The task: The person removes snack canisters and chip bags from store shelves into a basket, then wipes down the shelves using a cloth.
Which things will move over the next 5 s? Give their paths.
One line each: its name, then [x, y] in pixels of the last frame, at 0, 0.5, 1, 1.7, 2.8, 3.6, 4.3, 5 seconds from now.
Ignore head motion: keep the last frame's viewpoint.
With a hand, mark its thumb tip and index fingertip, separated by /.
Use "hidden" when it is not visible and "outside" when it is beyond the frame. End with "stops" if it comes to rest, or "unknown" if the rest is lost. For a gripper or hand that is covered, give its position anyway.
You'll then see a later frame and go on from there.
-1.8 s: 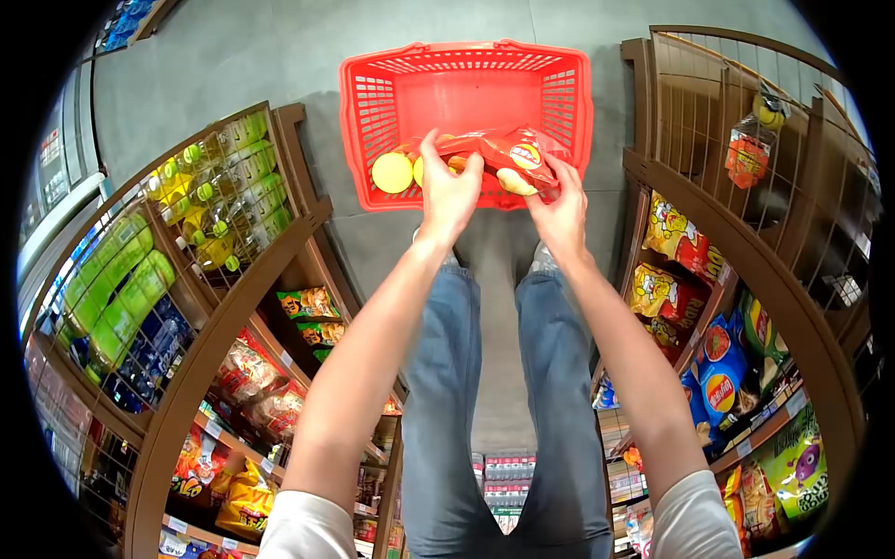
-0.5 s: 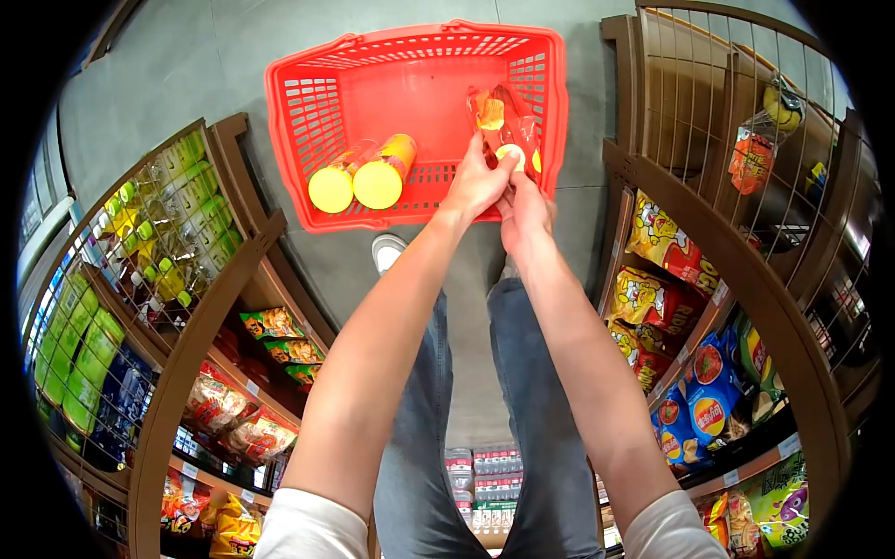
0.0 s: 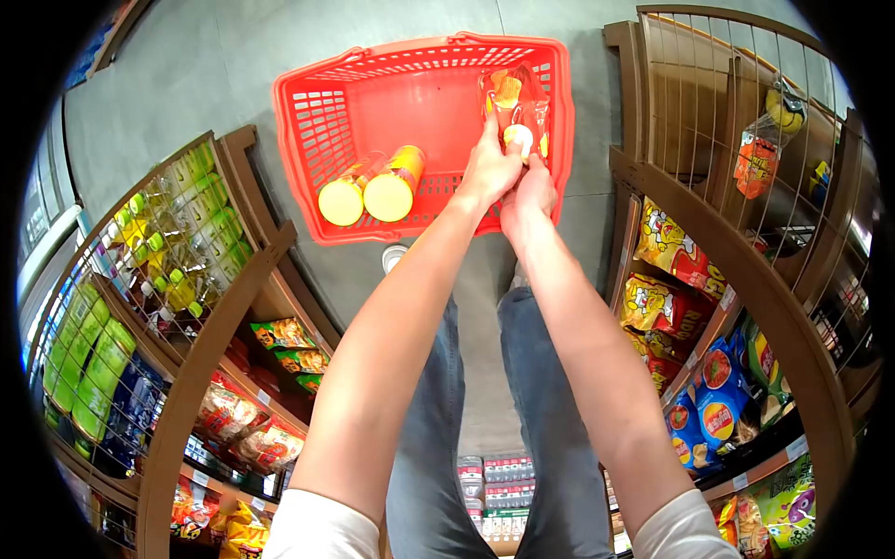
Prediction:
left hand: [518, 137]/[497, 112] [493, 138]/[473, 129] [492, 292]/[472, 332] unknown
right hand: [535, 153]/[523, 147] [558, 167]/[542, 177] [684, 223]/[680, 318] unknown

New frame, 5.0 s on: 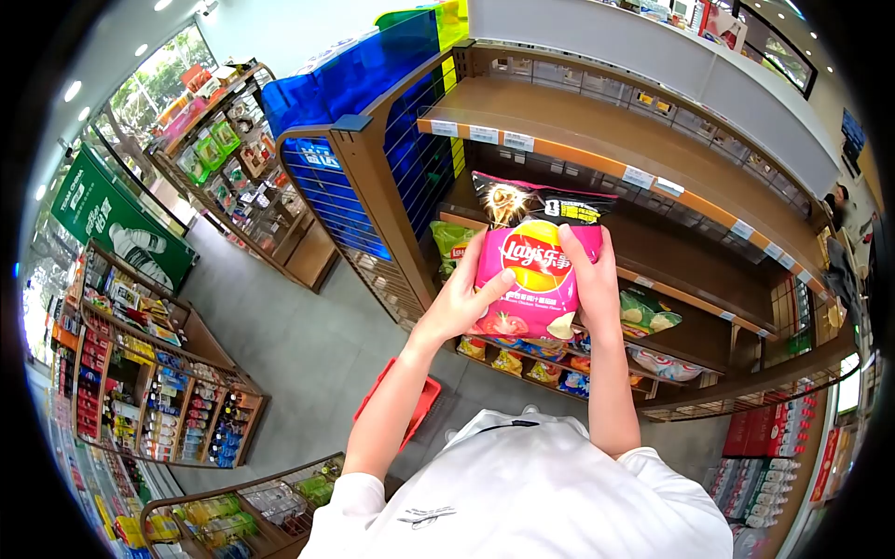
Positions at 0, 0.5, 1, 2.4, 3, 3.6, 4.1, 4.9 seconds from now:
pink and black Lay's chip bag: [533, 260] [491, 275] [375, 361] [376, 383] [402, 398] [408, 394] stops
left hand: [513, 274]/[494, 227] [461, 292]/[448, 259] [351, 396]/[340, 339] [362, 386]/[357, 391] [390, 399]/[389, 400] [397, 397]/[395, 395] stops
right hand: [565, 228]/[572, 224] [507, 242]/[510, 236] [376, 382]/[360, 314] [366, 385]/[366, 367] [396, 402]/[397, 386] [405, 401]/[406, 385] stops

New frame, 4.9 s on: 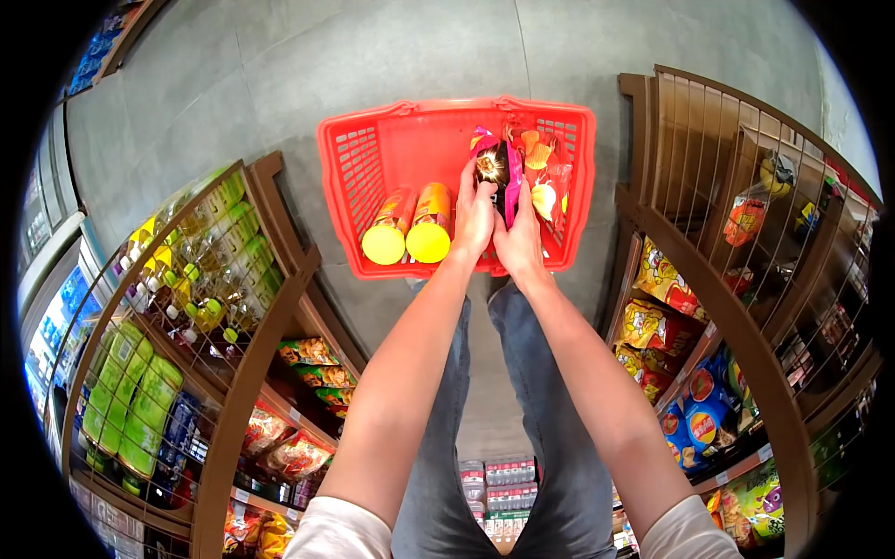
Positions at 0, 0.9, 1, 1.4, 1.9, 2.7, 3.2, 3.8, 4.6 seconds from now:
left hand: [488, 182]/[477, 158] [494, 171]/[472, 156] [493, 178]/[471, 164] [492, 253]/[493, 248] [558, 551]/[514, 550] unknown
right hand: [494, 209]/[524, 173] [506, 197]/[527, 168] [505, 201]/[532, 168] [519, 251]/[521, 251] [698, 421]/[663, 433] unknown

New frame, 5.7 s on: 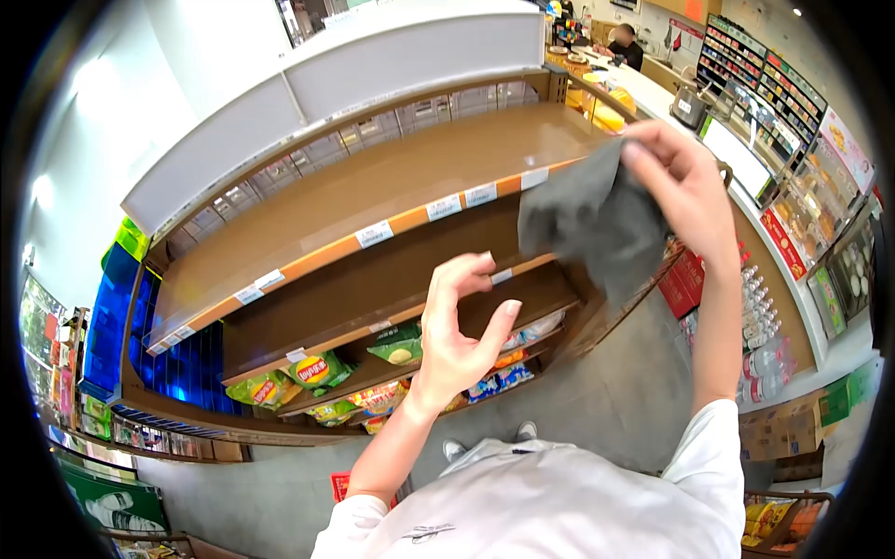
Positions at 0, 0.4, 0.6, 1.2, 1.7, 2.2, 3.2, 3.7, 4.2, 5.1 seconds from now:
dark grey cloth: [594, 221] [530, 333] [528, 336] [473, 318] [400, 335] [333, 343] [287, 336] [265, 341] [251, 348] [239, 350]
left hand: [513, 308]/[492, 263] [498, 330]/[502, 319] [496, 333]/[500, 301] [451, 326]/[461, 297] [376, 370]/[372, 335] [335, 403]/[320, 378] [255, 397]/[226, 374] [260, 395]/[237, 371] stops
right hand: [625, 153]/[617, 152] [552, 317]/[551, 308] [547, 326]/[540, 314] [491, 294]/[480, 278] [410, 315]/[413, 302] [335, 348]/[340, 324] [276, 344]/[280, 317] [246, 334]/[241, 322] [239, 374]/[242, 362] [224, 369]/[233, 366]

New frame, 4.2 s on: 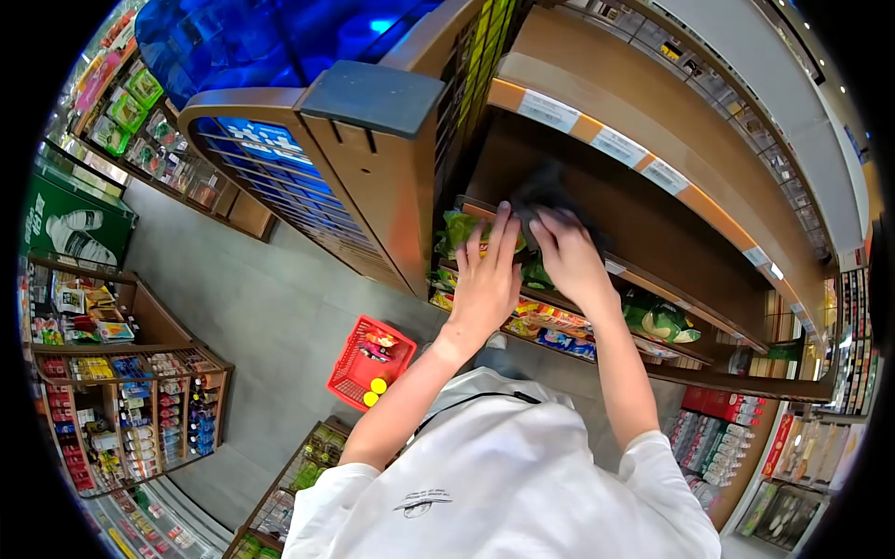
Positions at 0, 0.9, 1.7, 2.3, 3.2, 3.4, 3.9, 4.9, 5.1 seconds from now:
dark grey cloth: [548, 200] [500, 175] [503, 156] [569, 186] [596, 209] [593, 204] [593, 198] [547, 173] [607, 198]
left hand: [511, 272]/[510, 221] [512, 267]/[508, 218] [505, 264]/[510, 215] [505, 263]/[511, 214] [506, 265]/[515, 216] [514, 256]/[519, 213] [617, 240]/[587, 202] [573, 191]/[554, 163] [624, 215]/[615, 187]
right hand: [529, 226]/[531, 208] [485, 190]/[478, 188] [472, 174]/[462, 162] [533, 179]/[532, 161] [551, 195]/[564, 176] [591, 246]/[602, 223] [612, 288]/[630, 263] [607, 296]/[629, 263] [605, 298]/[627, 264]

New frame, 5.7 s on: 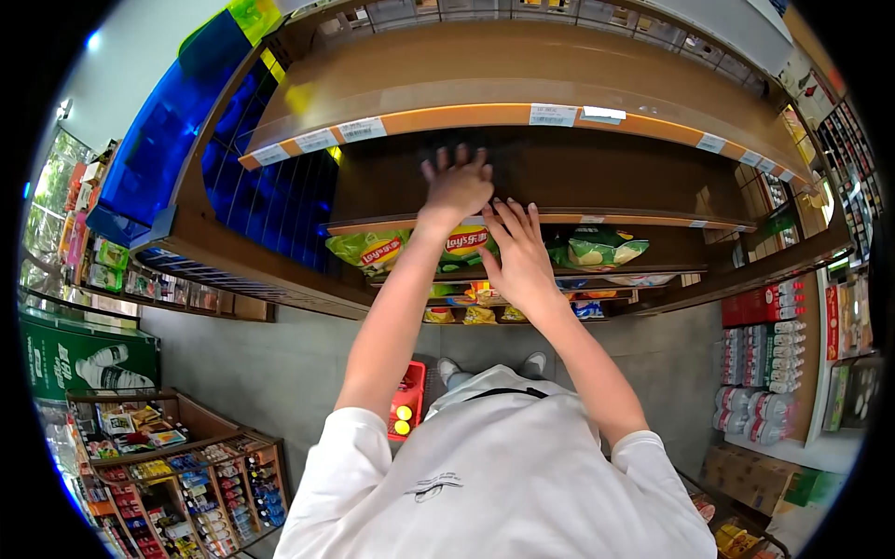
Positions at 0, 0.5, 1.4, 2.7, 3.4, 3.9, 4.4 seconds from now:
dark grey cloth: [466, 159] [400, 163] [458, 168] [521, 162] [502, 164] [627, 173] [559, 163]
left hand: [475, 168]/[464, 150] [404, 191]/[394, 167] [451, 194]/[443, 175] [525, 178]/[523, 149] [515, 182]/[495, 154] [622, 194]/[614, 166] [559, 199]/[551, 164]
right hand: [487, 249]/[489, 208] [486, 248]/[490, 207] [647, 214]/[656, 194] [649, 221]/[651, 211] [647, 231]/[652, 210] stops

